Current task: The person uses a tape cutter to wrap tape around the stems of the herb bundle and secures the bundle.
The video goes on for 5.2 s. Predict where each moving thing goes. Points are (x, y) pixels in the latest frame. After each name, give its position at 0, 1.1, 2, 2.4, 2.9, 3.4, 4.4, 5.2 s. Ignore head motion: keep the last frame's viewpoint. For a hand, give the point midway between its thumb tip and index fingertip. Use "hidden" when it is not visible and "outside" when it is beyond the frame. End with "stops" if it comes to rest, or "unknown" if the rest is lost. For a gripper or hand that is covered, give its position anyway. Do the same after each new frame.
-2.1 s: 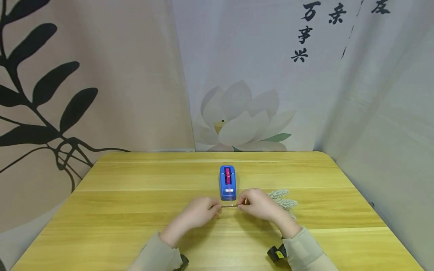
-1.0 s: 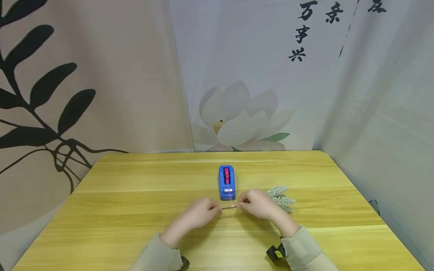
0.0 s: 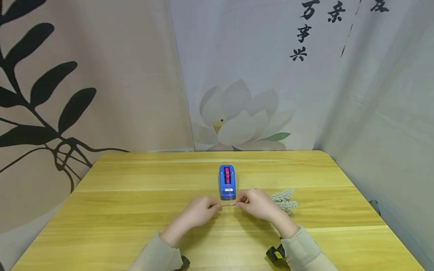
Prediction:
left hand: (216, 209) (215, 208) (214, 206) (214, 205) (215, 206) (215, 204) (215, 201) (215, 198)

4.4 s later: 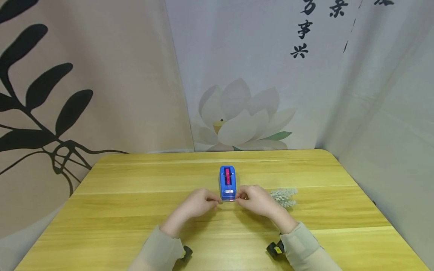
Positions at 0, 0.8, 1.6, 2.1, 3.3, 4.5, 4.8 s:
left hand: (215, 203) (216, 200) (215, 203) (215, 203) (221, 173) stops

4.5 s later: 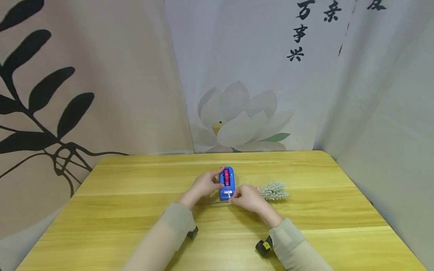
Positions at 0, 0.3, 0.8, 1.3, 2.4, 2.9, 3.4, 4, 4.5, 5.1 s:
left hand: (220, 176) (221, 176) (221, 176) (221, 176) (215, 198) (215, 195) stops
right hand: (226, 201) (226, 202) (227, 202) (228, 205) (227, 197) (232, 192) (229, 194) (228, 193) (229, 197) (227, 197)

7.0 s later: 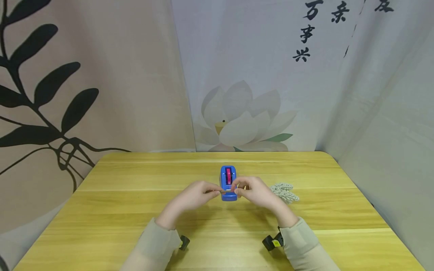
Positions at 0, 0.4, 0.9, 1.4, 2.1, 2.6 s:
dried herb bundle: (259, 192) (259, 193) (259, 195) (257, 198) (255, 205) (253, 208)
left hand: (218, 192) (218, 193) (218, 199) (215, 202) (211, 210) (201, 212)
right hand: (229, 191) (229, 192) (236, 199) (248, 200) (249, 208) (248, 211)

